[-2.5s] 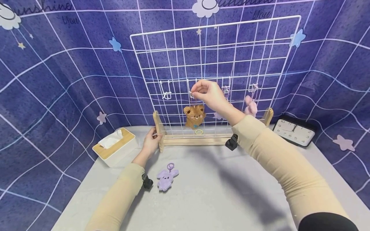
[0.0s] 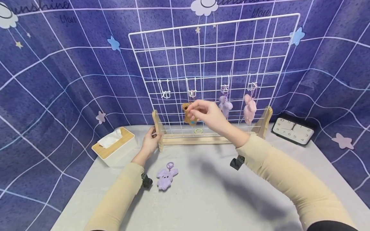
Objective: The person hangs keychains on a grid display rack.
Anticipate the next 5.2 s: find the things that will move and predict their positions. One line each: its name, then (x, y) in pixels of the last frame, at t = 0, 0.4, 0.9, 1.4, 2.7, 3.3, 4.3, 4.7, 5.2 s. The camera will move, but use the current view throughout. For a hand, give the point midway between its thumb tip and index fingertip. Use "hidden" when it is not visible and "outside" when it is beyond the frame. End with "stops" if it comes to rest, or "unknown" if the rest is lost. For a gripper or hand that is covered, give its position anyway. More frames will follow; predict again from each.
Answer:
right hand: (185, 112) (175, 134) (169, 154) (167, 161) (166, 166) (165, 167) (167, 167) stops

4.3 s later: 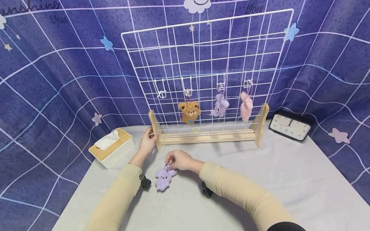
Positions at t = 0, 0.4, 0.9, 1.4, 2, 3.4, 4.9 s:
purple plush bunny keychain: (164, 178) (164, 178) (164, 178) (164, 178) (167, 168) (162, 131) (163, 116)
right hand: (165, 167) (166, 167) (165, 164) (163, 160) (162, 151) (152, 114) (154, 95)

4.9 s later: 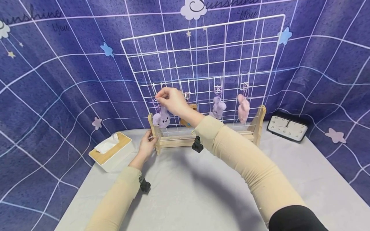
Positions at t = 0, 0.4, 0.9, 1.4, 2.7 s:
right hand: (153, 99) (153, 98) (154, 97) (154, 95) (187, 143)

